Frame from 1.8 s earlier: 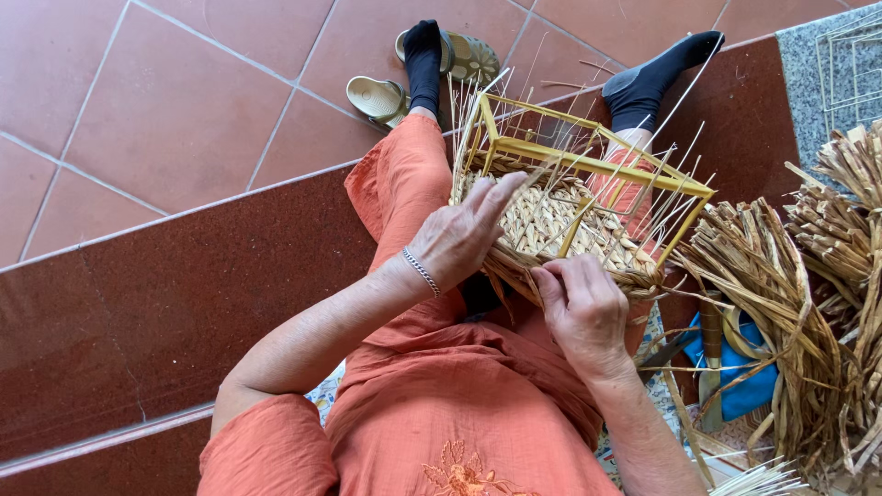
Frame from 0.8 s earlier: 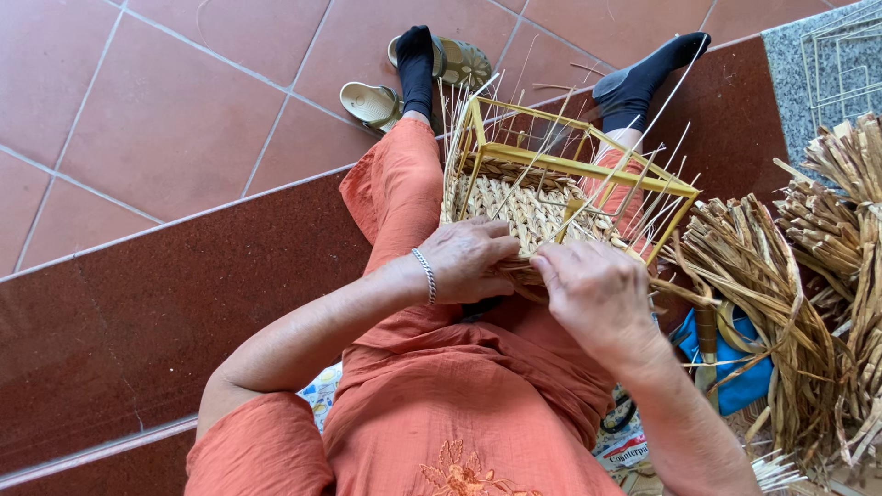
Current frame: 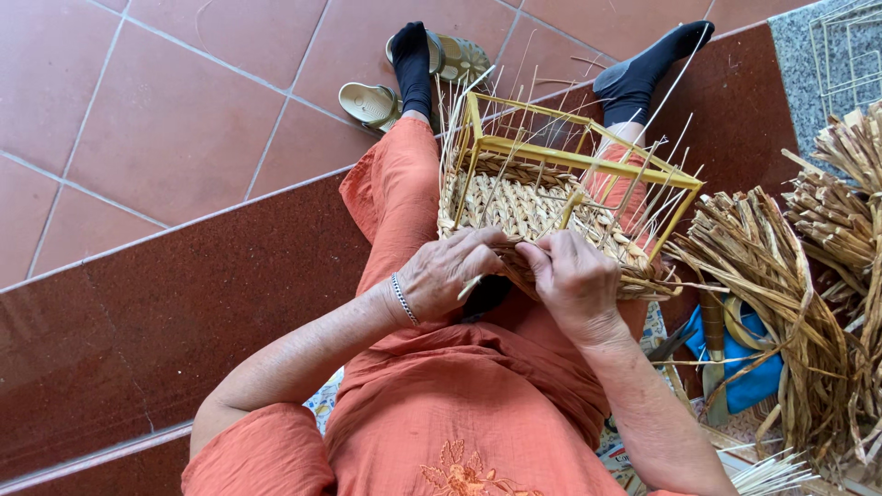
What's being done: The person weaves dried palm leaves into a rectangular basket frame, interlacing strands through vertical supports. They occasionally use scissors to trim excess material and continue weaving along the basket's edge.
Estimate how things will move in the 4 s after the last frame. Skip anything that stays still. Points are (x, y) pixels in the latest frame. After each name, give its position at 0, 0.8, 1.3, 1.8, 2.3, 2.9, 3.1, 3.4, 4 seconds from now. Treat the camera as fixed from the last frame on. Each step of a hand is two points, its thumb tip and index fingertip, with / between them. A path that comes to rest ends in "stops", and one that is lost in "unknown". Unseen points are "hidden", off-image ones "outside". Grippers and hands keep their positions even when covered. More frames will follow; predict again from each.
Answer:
dried palm leaf strand: hidden hidden hidden hidden hidden hidden (733, 283) (746, 288) (605, 366)
left hand: (485, 275)/(494, 264) (508, 250)/(518, 233) (532, 286)/(522, 258) (507, 270)/(523, 254) (515, 240)/(514, 233) (512, 243)/(516, 232) (510, 248)/(515, 240) (513, 247)/(519, 239) (591, 352)/(607, 343)
right hand: (521, 244)/(546, 249) (525, 299)/(533, 288) (581, 255)/(587, 250) (546, 257)/(560, 253) (574, 299)/(591, 302) (667, 270)/(681, 262) (682, 248)/(683, 252) (731, 287)/(731, 276) (646, 423)/(641, 408)

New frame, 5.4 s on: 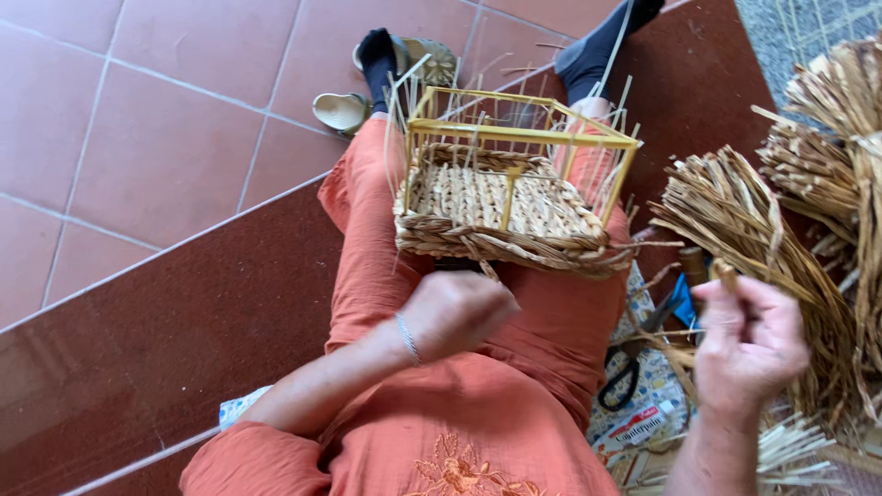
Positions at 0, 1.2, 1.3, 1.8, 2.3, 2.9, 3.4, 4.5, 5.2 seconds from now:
woven basket with yellow frame: (510, 186) (504, 164) (501, 163) (508, 167) (509, 163) (513, 169) (510, 170) (508, 176) (500, 172)
dried palm leaf strand: (725, 276) (492, 220) (489, 220) (498, 226) (515, 232) (548, 264) (611, 295) (552, 165) (570, 145)
left hand: (511, 311)/(504, 305) (460, 255)/(464, 238) (460, 252)/(464, 238) (485, 214)/(476, 206) (484, 210)/(479, 172) (486, 234)/(495, 219) (492, 243)/(502, 228) (491, 241)/(490, 226) (535, 157)/(532, 144)
right hand: (721, 281)/(729, 280) (491, 221)/(494, 213) (486, 227)/(492, 218) (491, 233)/(491, 214) (514, 261)/(521, 230) (544, 278)/(546, 255) (641, 323)/(638, 291) (506, 214)/(489, 203) (517, 211)/(517, 208)

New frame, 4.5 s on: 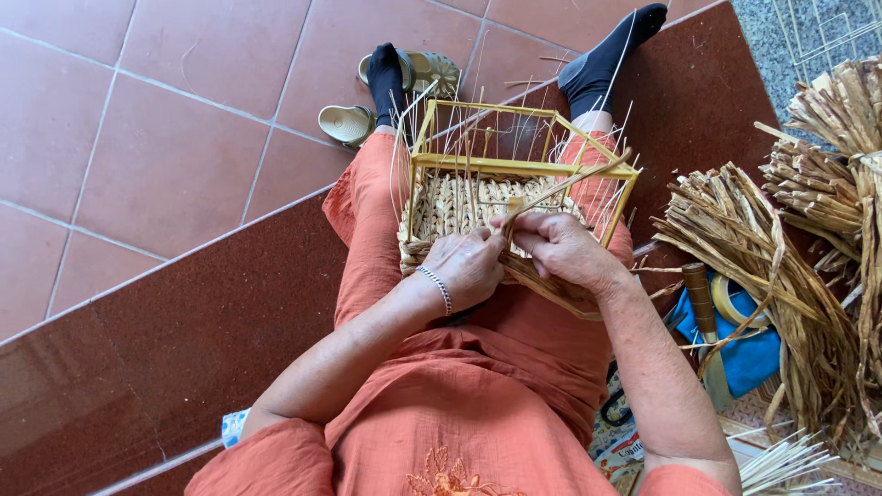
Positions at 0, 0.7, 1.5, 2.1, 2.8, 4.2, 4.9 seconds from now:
dried palm leaf strand: (558, 190) (576, 170) (459, 218) (448, 221) (584, 262) (546, 249) (556, 266)
left hand: (495, 265)/(494, 250) (542, 184)/(538, 171) (480, 270)/(497, 231) (481, 270)/(497, 234) (501, 264)/(498, 249) (514, 238)/(499, 245) (524, 259)/(523, 248)
right hand: (511, 240)/(494, 227) (521, 233)/(522, 229) (520, 239)/(528, 235) (565, 255)/(541, 240) (665, 310)/(636, 312) (567, 248)/(591, 249) (571, 268)/(585, 263)

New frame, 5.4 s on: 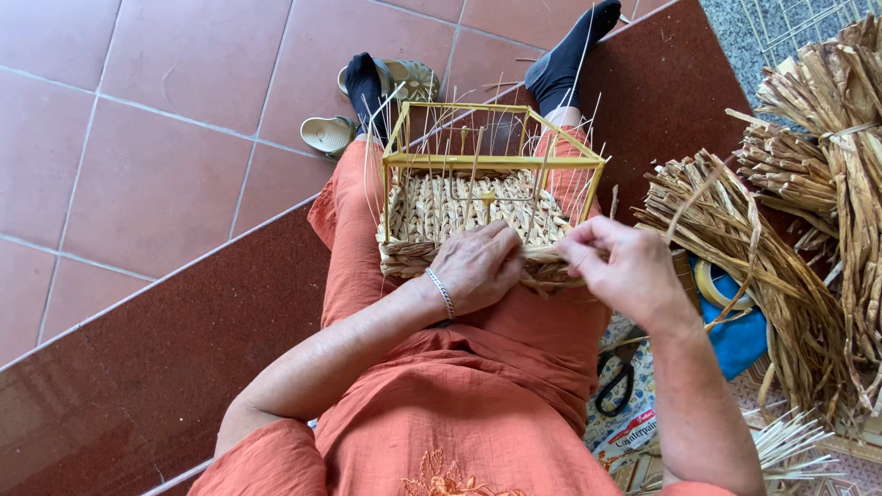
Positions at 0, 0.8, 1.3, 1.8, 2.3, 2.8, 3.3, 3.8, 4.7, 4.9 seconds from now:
left hand: (520, 264)/(515, 245) (498, 233)/(501, 193) (513, 241)/(530, 229) (527, 281)/(525, 252) (519, 268)/(525, 257) (513, 236)/(512, 194) (540, 228)/(532, 234) (536, 275)/(557, 248) (538, 246)/(535, 243) (542, 245)/(539, 238)
right hand: (567, 242)/(571, 239) (542, 260)/(562, 247) (547, 287)/(550, 267) (543, 249)/(549, 242) (536, 246)/(563, 245) (627, 287)/(633, 293) (568, 288)/(580, 279) (601, 254)/(597, 248) (576, 251)/(593, 256) (690, 225)/(695, 232)

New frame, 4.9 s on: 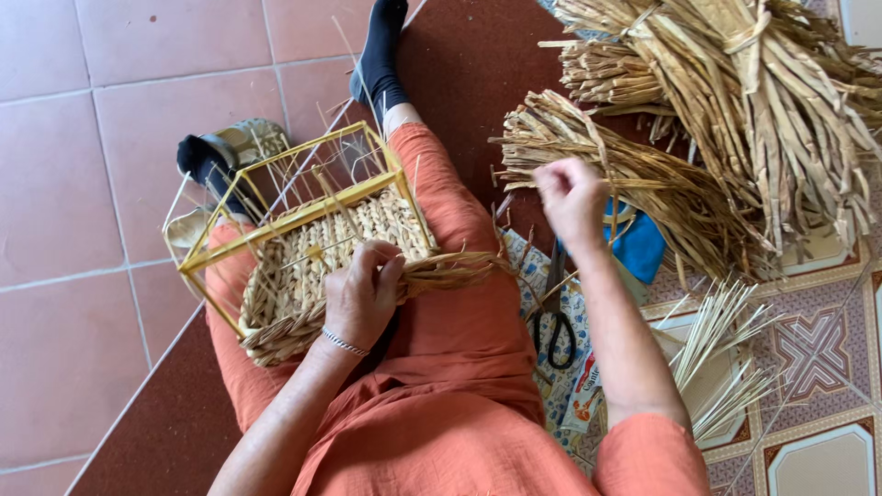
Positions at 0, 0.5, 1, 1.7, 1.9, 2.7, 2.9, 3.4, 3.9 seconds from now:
woven basket with yellow frame: (320, 245) (318, 242) (321, 248) (321, 248) (321, 248) (297, 244) stops
dried palm leaf strand: hidden (607, 154) (599, 190) (505, 325) (482, 335) (417, 248) (404, 256) (398, 260) (396, 262)
left hand: (398, 258)/(390, 254) (398, 264)/(394, 260) (432, 301)/(424, 286) (438, 344)/(431, 297) (433, 340)/(420, 294) (389, 273)/(387, 258) (390, 279)/(385, 269) (388, 288)/(389, 277) (388, 296)/(389, 282)
right hand: (537, 168)/(546, 171) (584, 153)/(590, 149) (616, 217)/(614, 215) (559, 316)/(556, 302) (503, 361)/(503, 311) (425, 256)/(413, 240) (415, 267)/(399, 248) (410, 269)/(400, 252) (405, 260)/(405, 252)

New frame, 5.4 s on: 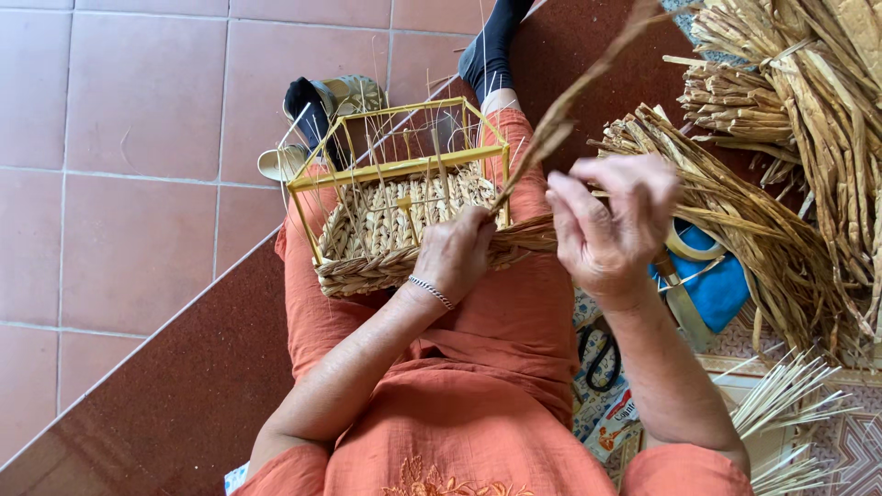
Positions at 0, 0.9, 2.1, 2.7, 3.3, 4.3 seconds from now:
woven basket with yellow frame: (404, 200) (406, 204) (407, 200) (424, 197) (417, 195) (416, 204)
dried palm leaf strand: (554, 124) (562, 167) (590, 216) (566, 230) (575, 228) (539, 159)
left hand: (494, 221)/(485, 216) (514, 246)/(497, 225) (527, 227)/(523, 231) (520, 233)/(523, 220) (506, 278)/(525, 252) (502, 210)/(497, 174)
right hand: (549, 185)/(554, 179) (519, 203)/(511, 193) (671, 230)/(628, 217) (545, 255)/(547, 234) (518, 204)/(521, 200) (522, 210)/(515, 212)

